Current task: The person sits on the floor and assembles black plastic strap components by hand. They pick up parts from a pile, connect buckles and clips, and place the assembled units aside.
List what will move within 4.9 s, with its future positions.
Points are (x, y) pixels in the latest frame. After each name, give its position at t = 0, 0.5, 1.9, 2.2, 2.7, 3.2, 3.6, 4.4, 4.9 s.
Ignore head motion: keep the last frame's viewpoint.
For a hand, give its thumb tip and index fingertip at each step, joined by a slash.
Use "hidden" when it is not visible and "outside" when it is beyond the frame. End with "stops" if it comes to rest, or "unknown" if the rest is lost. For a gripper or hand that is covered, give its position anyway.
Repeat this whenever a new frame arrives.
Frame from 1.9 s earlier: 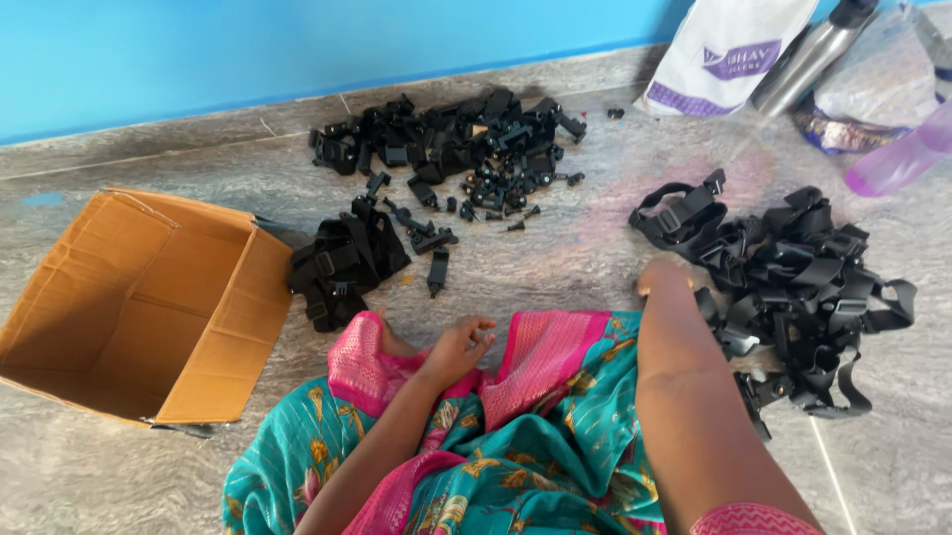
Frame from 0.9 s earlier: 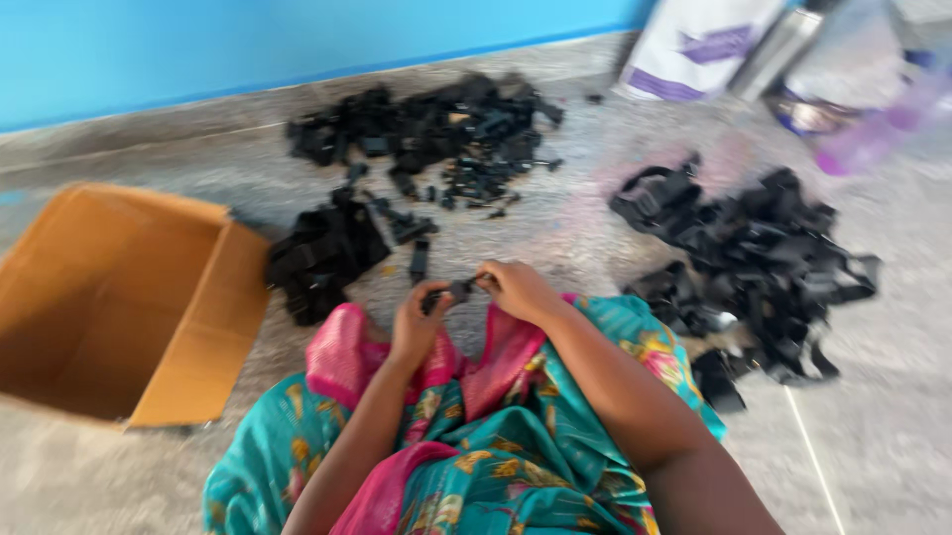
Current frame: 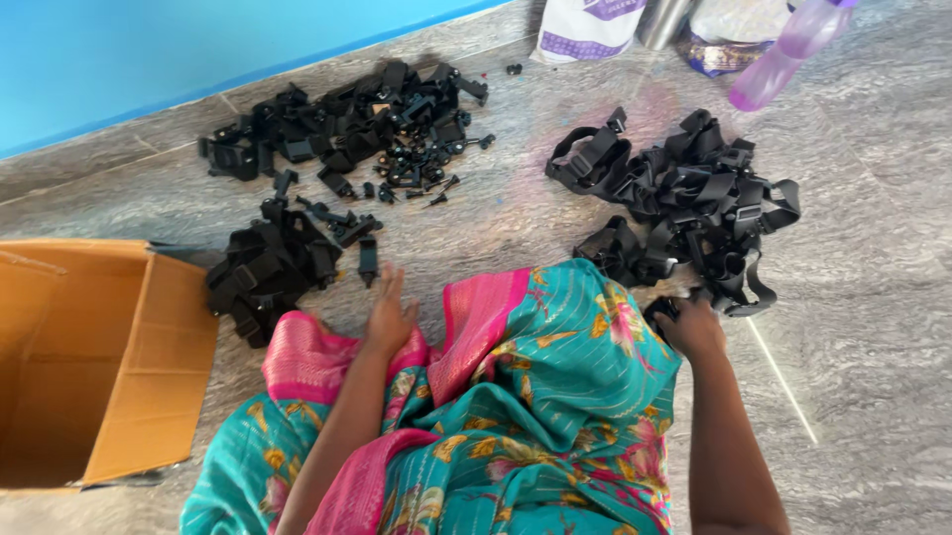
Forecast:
black head strap with mount plate: (669, 314) (648, 227) (354, 266) (343, 268) (347, 272) (353, 270) (359, 274) (367, 257) (368, 264)
black phone clamp: (333, 270) (299, 265) stops
left hand: (417, 304)/(400, 267) (427, 290)/(418, 261) (368, 286)/(371, 290) (365, 284)/(381, 284) (370, 286)/(365, 274) (373, 284)/(371, 276) (377, 287)/(385, 293) (378, 280)/(377, 280) (380, 280)/(384, 295)
right hand: (656, 316)/(672, 301) (707, 205)/(689, 218) (384, 281)/(393, 280) (378, 283)/(387, 280) (391, 274)/(403, 286) (391, 280)/(401, 291) (390, 282)/(404, 287) (403, 282)/(405, 282) (399, 288)/(407, 304)

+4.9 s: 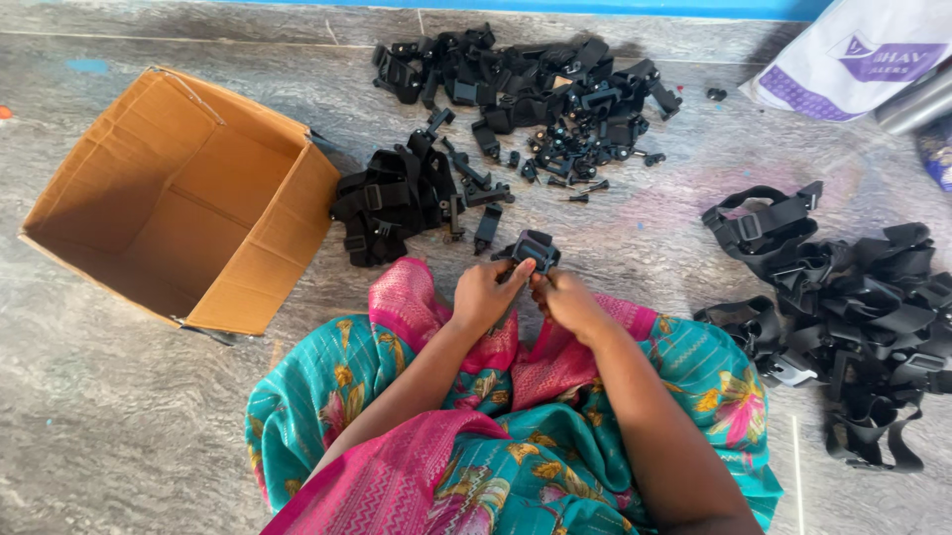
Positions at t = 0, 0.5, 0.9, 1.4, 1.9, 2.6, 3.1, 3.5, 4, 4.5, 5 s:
black head strap with mount plate: (533, 250) (524, 242) (518, 243) (525, 248) (531, 250) (535, 269) (528, 252) (523, 262) (525, 253) (522, 244) (520, 251)
black phone clamp: (525, 293) (514, 308) (507, 306) (502, 307) (510, 321) (513, 329) (509, 314) (498, 314) (511, 312) (512, 306) (513, 304)
left hand: (529, 266)/(520, 279) (524, 253)/(514, 274) (527, 259)/(505, 279) (504, 248)/(524, 262) (536, 274)/(530, 282) (552, 303)/(523, 251) (514, 256)/(509, 252) (498, 248)/(510, 261) (505, 252)/(520, 253) (501, 248)/(516, 249) (499, 248)/(513, 248)
right hand: (534, 275)/(534, 293) (533, 270)/(542, 272) (530, 271)/(541, 274) (522, 273)/(539, 274) (549, 251)/(542, 253) (554, 247)/(547, 269) (540, 263)/(539, 295) (523, 283)/(535, 273) (534, 284)/(545, 270) (534, 279)/(540, 268) (540, 275)/(541, 268)

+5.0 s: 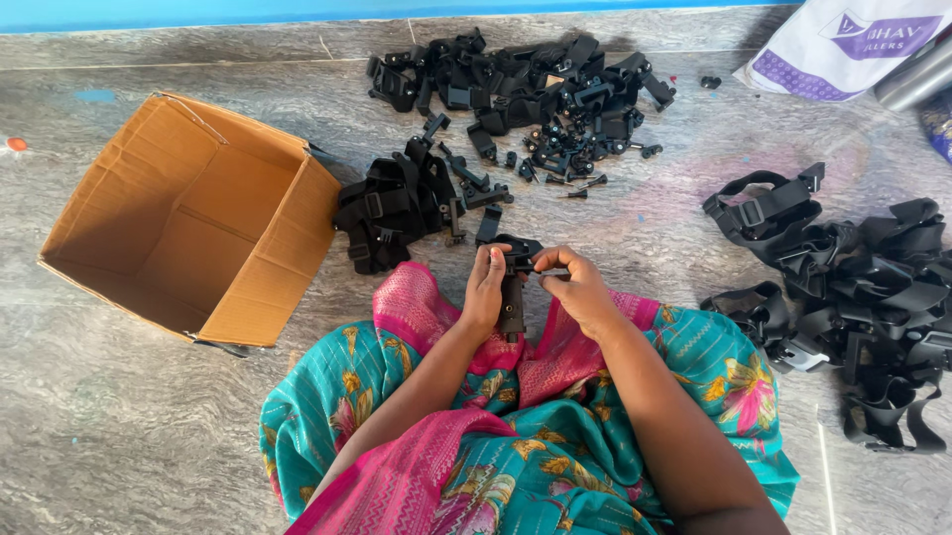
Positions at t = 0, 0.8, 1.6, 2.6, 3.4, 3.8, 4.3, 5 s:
left hand: (495, 251)/(510, 250) (493, 251)/(515, 250) (504, 285)/(481, 267) (503, 276)/(497, 262) stops
right hand: (537, 275)/(538, 268) (539, 266)/(538, 264) (537, 264)/(535, 258) (528, 275)/(532, 264) (540, 255)/(537, 262) (533, 273)/(534, 263) stops

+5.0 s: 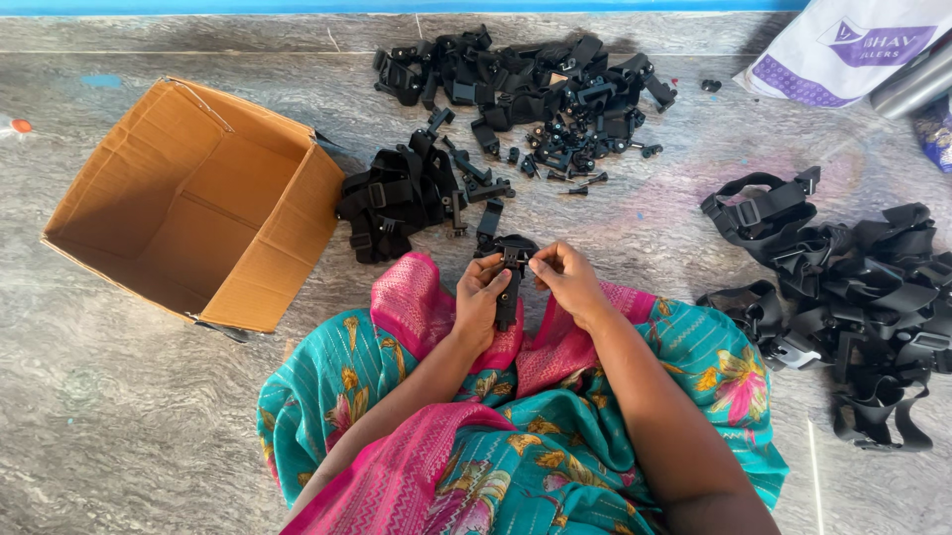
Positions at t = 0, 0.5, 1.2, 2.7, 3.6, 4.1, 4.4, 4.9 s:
black head strap with mount plate: (513, 250) (512, 249) (516, 245) (534, 267) (361, 178) (344, 183) stops
black phone clamp: (457, 211) (457, 211) (457, 211) (457, 211) hidden hidden (441, 213) (486, 236)
black phone clamp: (507, 297) (503, 295) (509, 297) (486, 300) (396, 233) (461, 237) (488, 250) (490, 254)
left hand: (508, 271)/(502, 257) (501, 267)/(494, 253) (512, 271)/(506, 253) (475, 264)/(477, 258) (397, 214)/(397, 217) (449, 214)/(454, 216) (469, 231)/(440, 207) (479, 219)/(481, 220)
right hand: (532, 262)/(537, 264) (531, 270)/(536, 265) (540, 248)/(545, 247) (558, 243)/(548, 251) (369, 164)/(372, 161) (460, 225)/(472, 218) (481, 226)/(501, 211) (478, 232)/(502, 214)

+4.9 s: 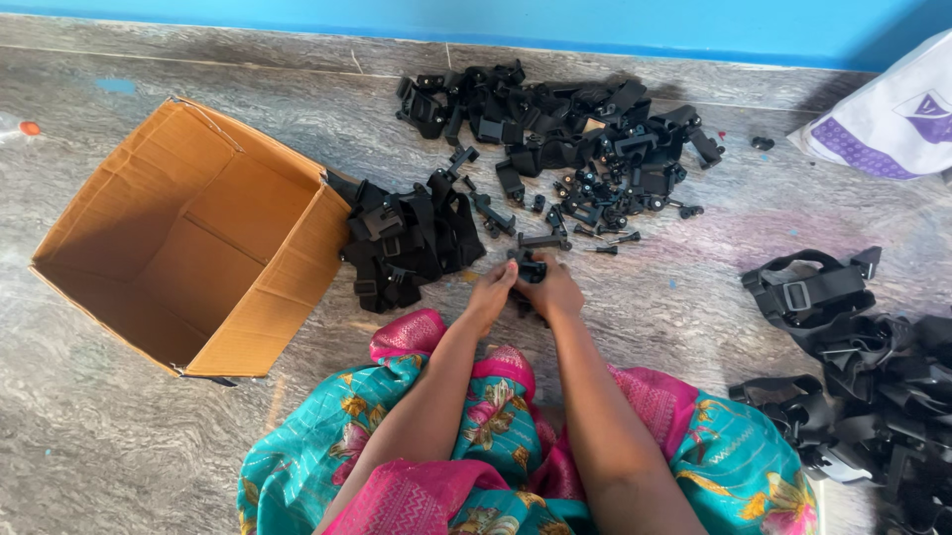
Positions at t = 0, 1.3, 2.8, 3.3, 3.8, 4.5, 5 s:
black phone clamp: (530, 269) (707, 199) stops
black phone clamp: (524, 302) (650, 311) (724, 204) stops
black phone clamp: hidden hidden hidden (584, 214) (584, 217) (669, 195) (704, 184)
left hand: (515, 265)/(515, 263) (564, 305)/(561, 298) (560, 304)/(557, 306) stops
right hand: (513, 279)/(539, 260) (648, 267)/(700, 249) (696, 233)/(704, 229) (671, 254)/(690, 246) (586, 230)/(592, 209) (663, 199)/(666, 193) (575, 218)/(576, 209)

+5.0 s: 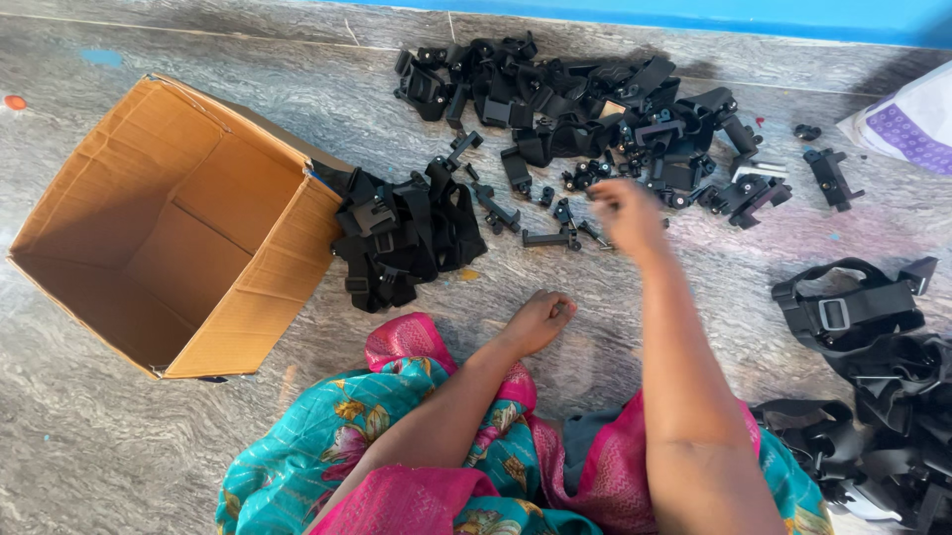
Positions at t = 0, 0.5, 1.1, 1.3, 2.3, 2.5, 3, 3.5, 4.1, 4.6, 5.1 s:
pair of black phone clamps: (522, 227) (512, 222) (557, 168) (692, 149) (824, 120) stops
black head strap with phone clamp: (848, 302) (848, 302) (848, 302) (848, 302) (887, 308) (896, 301) (681, 366) (512, 323) (548, 340) (558, 343) (563, 382)
left hand: (574, 308)/(569, 306) (571, 317)/(571, 300) (580, 323)/(572, 307) (583, 323)/(575, 308) (584, 332)/(578, 316) (587, 340)/(581, 325) (582, 336)/(598, 339) (502, 293)/(501, 270) (561, 344)/(560, 308) (562, 346)/(565, 315) (571, 378)/(569, 370)
right hand: (592, 206)/(594, 195) (521, 243)/(521, 223) (572, 197)/(579, 184) (680, 181)/(697, 173) (837, 304)/(898, 312) (891, 309)/outside (699, 318)/(713, 309) (586, 390)/(581, 374) (622, 332)/(609, 346) (615, 332)/(623, 333) (629, 335)/(631, 339)

